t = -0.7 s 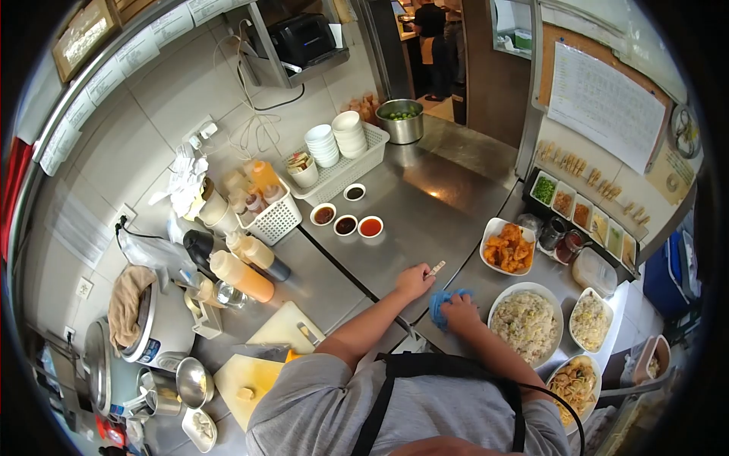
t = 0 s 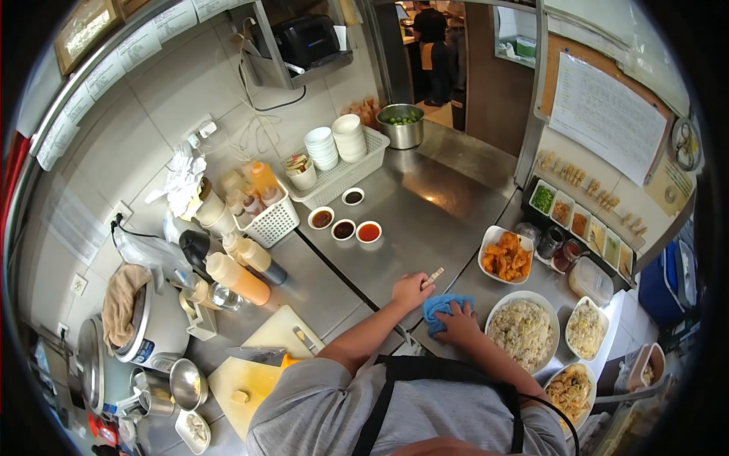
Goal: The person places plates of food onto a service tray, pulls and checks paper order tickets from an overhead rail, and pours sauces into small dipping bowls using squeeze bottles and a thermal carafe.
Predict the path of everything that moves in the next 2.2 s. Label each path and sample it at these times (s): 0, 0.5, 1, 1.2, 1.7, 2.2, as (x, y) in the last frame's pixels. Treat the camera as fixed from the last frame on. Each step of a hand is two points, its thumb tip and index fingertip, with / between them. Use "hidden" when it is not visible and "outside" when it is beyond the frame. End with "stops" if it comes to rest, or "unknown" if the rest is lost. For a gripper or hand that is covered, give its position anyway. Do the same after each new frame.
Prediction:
blue cleaning cloth: (444, 311) (442, 310) (522, 301) (634, 353) (578, 429) (536, 375)
white plate of fried noodles: (567, 397) (567, 397) (567, 397) (567, 397) (561, 401) (478, 356)
left hand: (432, 287)/(425, 282) (431, 285)/(425, 281) (453, 282)/(453, 272) (524, 377)/(527, 368) (543, 388)/(538, 385) (431, 358)/(441, 347)
right hand: (437, 338)/(438, 315) (442, 329)/(437, 315) (527, 312)/(529, 300) (634, 364)/(641, 352) (587, 418)/(583, 413) (539, 359)/(538, 352)

